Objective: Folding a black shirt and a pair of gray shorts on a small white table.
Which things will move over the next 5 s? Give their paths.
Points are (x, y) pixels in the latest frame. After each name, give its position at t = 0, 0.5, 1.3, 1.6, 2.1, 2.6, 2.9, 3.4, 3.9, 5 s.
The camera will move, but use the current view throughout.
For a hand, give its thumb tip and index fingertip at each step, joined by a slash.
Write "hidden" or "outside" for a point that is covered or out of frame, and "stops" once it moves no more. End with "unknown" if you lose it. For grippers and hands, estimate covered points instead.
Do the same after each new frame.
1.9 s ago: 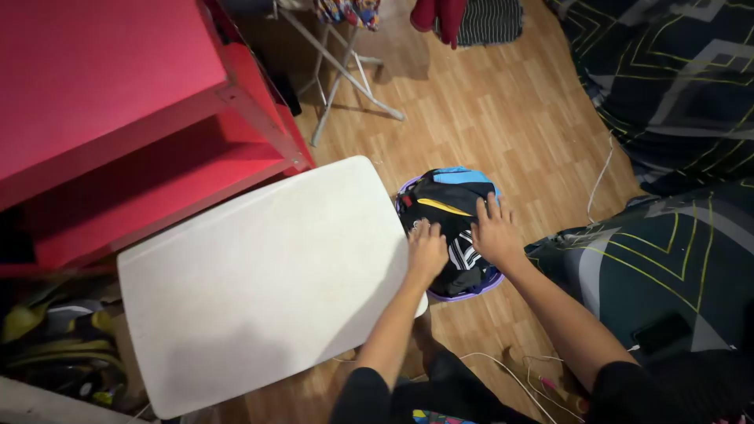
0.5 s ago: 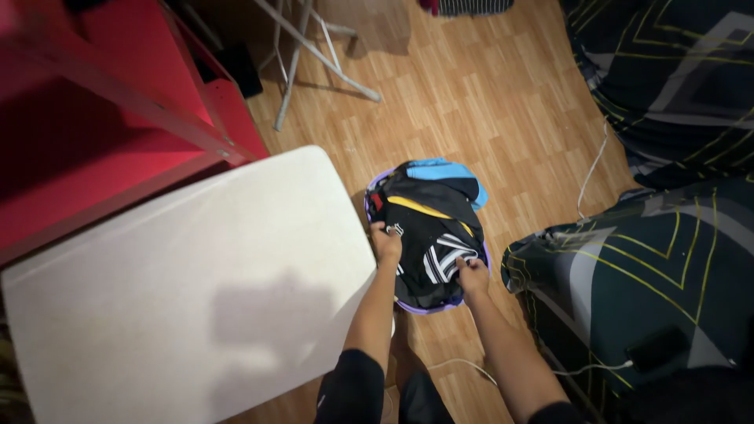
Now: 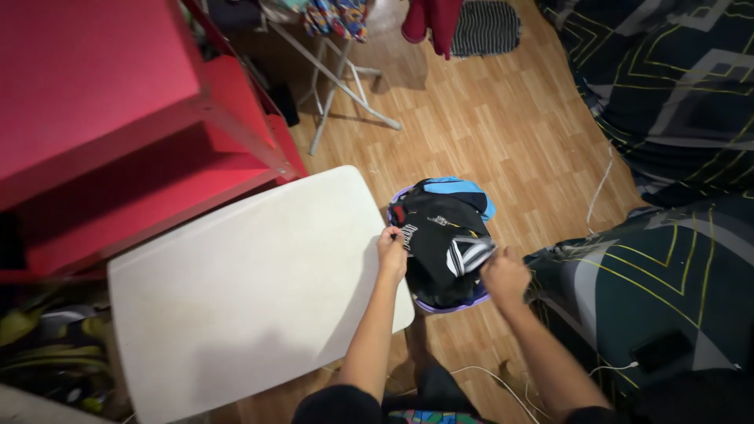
black jersey shirt with striped collar: (438, 250) (381, 310) (223, 373) outside outside (254, 366) (300, 342) (319, 286) (330, 291) (310, 296)
left hand: (402, 235)/(400, 231) (297, 314)/(294, 300) outside outside outside (180, 310)/(172, 317) (201, 259)/(207, 256) (235, 348)/(222, 356) (247, 393)/(228, 404) (195, 340)/(194, 335)
right hand: (491, 262)/(497, 257) (443, 276)/(457, 309) (356, 207)/(366, 240) (366, 262)/(373, 277) outside (309, 373)/(309, 353) (199, 411)/(191, 371) (288, 367)/(290, 365) (399, 304)/(421, 294) (246, 212)/(247, 208)

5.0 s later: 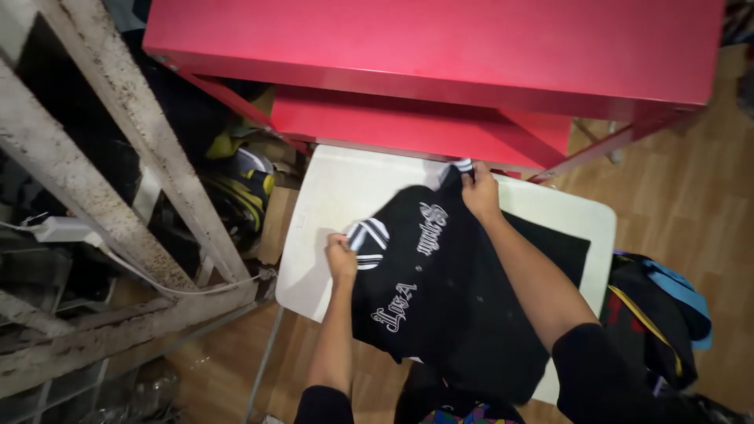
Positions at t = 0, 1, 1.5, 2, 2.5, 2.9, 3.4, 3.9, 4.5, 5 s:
black jersey shirt with striped collar: (465, 283) (463, 283) (451, 286) (453, 287) (454, 284) (450, 276) (458, 280) (456, 280) (447, 285) (446, 285)
left hand: (344, 243)/(346, 240) (407, 182)/(409, 181) (381, 201)/(380, 184) (387, 211)/(388, 203) (395, 186)/(396, 182) (387, 186)/(384, 173) (386, 210)/(383, 205) (354, 333)/(330, 322) (359, 352)/(356, 343) (354, 320)/(351, 319)
right hand: (465, 173)/(467, 169) (445, 195)/(431, 198) (439, 212)/(435, 212) (449, 227)/(444, 221) (460, 209)/(466, 208) (460, 208)/(462, 197) (445, 227)/(452, 219) (405, 363)/(405, 362) (383, 365)/(388, 355) (386, 343)/(384, 348)

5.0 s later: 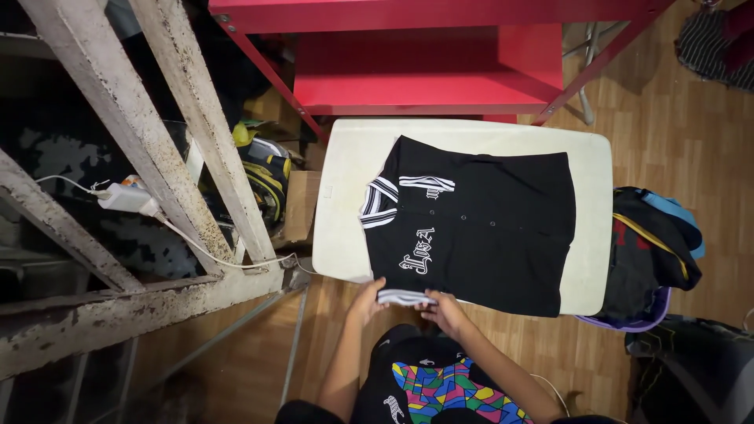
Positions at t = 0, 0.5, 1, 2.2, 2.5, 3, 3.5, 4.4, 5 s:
black jersey shirt with striped collar: (469, 227) (470, 231) (472, 229) (473, 236) (478, 226) (477, 219) (479, 214) (474, 219) (468, 233)
left hand: (388, 275)/(383, 281) (378, 265)/(375, 259) (381, 273)/(374, 272) (376, 287)/(386, 283) (388, 255)/(390, 252) (396, 220)/(398, 218) (399, 213)/(399, 206) (394, 184)/(398, 178) (391, 242)/(396, 224)
right hand: (423, 288)/(421, 295) (441, 285)/(434, 284) (443, 295)/(443, 277) (556, 322)/(547, 314) (568, 285)/(560, 273) (562, 253)/(556, 245) (556, 231)/(556, 226) (567, 196)/(568, 192) (557, 247)/(567, 237)

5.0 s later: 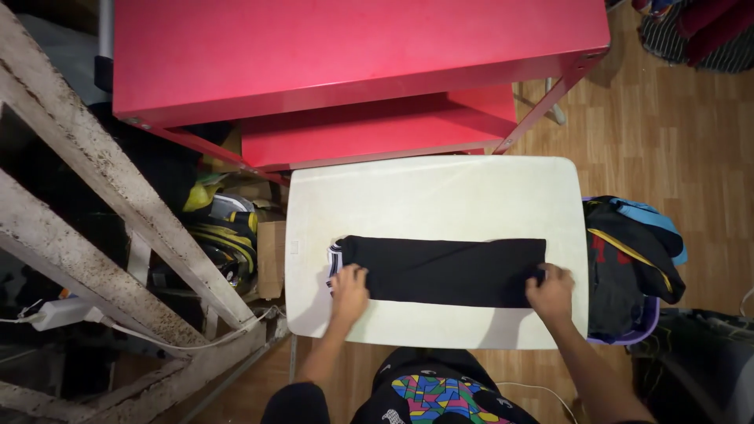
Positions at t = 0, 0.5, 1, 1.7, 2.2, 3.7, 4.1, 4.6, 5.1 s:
black jersey shirt with striped collar: (441, 271) (443, 274) (460, 272) (413, 269) (412, 270) (397, 263) (383, 261) (388, 268) (379, 269)
left hand: (363, 289)/(366, 270) (436, 292)/(427, 264) (451, 276)/(448, 256) (370, 268)/(364, 257) (398, 285)/(396, 276) (365, 263)/(362, 238) (360, 257)/(336, 242) (364, 245)/(354, 251) (343, 271)/(342, 274)
right hand: (532, 277)/(542, 265) (528, 275)/(536, 279) (536, 264)/(552, 260) (435, 286)/(438, 275) (437, 269)/(450, 261) (418, 258)/(423, 218) (399, 252)/(398, 230) (397, 237)/(409, 238) (401, 284)/(399, 279)

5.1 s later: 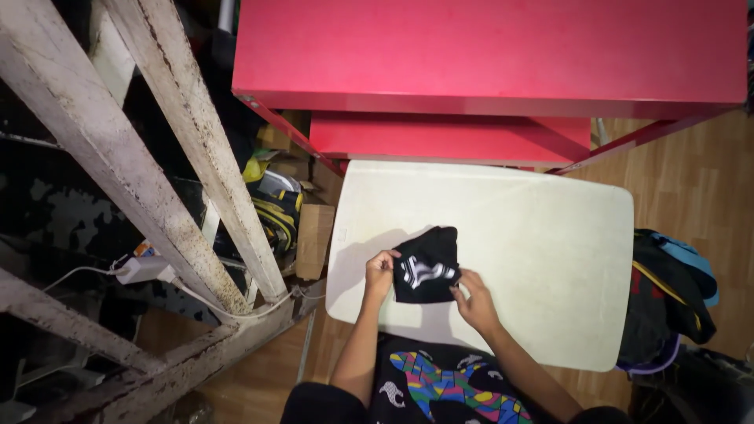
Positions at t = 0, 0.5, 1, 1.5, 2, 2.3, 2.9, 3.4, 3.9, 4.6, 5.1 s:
black jersey shirt with striped collar: (425, 267) (424, 260) (408, 269) (427, 299) (483, 315) (456, 271) (457, 277) (453, 253) (453, 249) (458, 269) (466, 268)
left hand: (390, 264)/(392, 267) (432, 294)/(412, 263) (359, 253)/(354, 247) (320, 262)/(317, 266) (350, 262)/(354, 247) (387, 238)/(378, 222) (368, 235)/(362, 235) (354, 255)/(342, 259) (410, 311)/(409, 303) (398, 350)/(403, 348) (412, 345)/(412, 344)
right hand: (452, 287)/(451, 281) (443, 288)/(436, 270) (447, 301)/(447, 294) (524, 353)/(494, 336) (553, 274)/(574, 289) (531, 243)/(533, 238) (538, 224)/(541, 229) (550, 228)/(564, 231) (530, 290)/(527, 284) (547, 329)/(535, 322) (568, 331)/(580, 336)

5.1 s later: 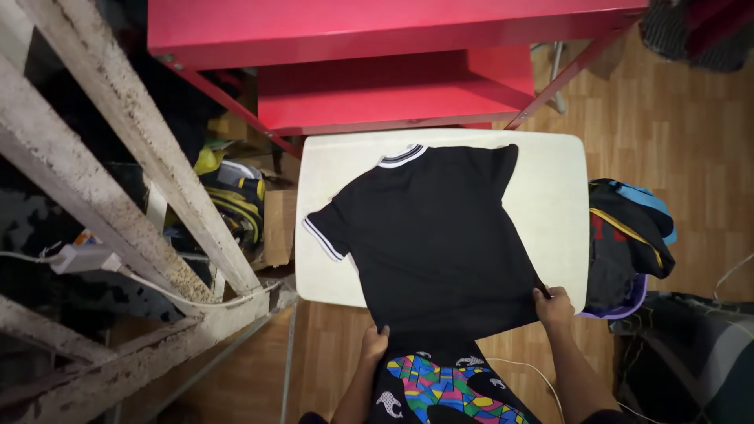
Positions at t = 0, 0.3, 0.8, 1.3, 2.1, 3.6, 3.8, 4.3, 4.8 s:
black jersey shirt with striped collar: (434, 241) (433, 238) (459, 240) (466, 232) (447, 241) (453, 238) (457, 238) (459, 235) (471, 233)
left hand: (388, 323)/(389, 323) (412, 311)/(404, 319) (516, 163)/(502, 141) (501, 135)/(511, 129) (448, 175)/(457, 179) (450, 166)/(446, 157) (461, 167)/(463, 141) (469, 143)/(477, 134) (441, 162)/(453, 152)
right hand: (536, 287)/(548, 291) (543, 289)/(551, 294) (571, 271)/(580, 277) (567, 277)/(576, 274) (562, 287)/(569, 283) (552, 245)/(563, 241) (559, 260)/(568, 257) (584, 258)/(585, 255) (596, 276)/(592, 269)

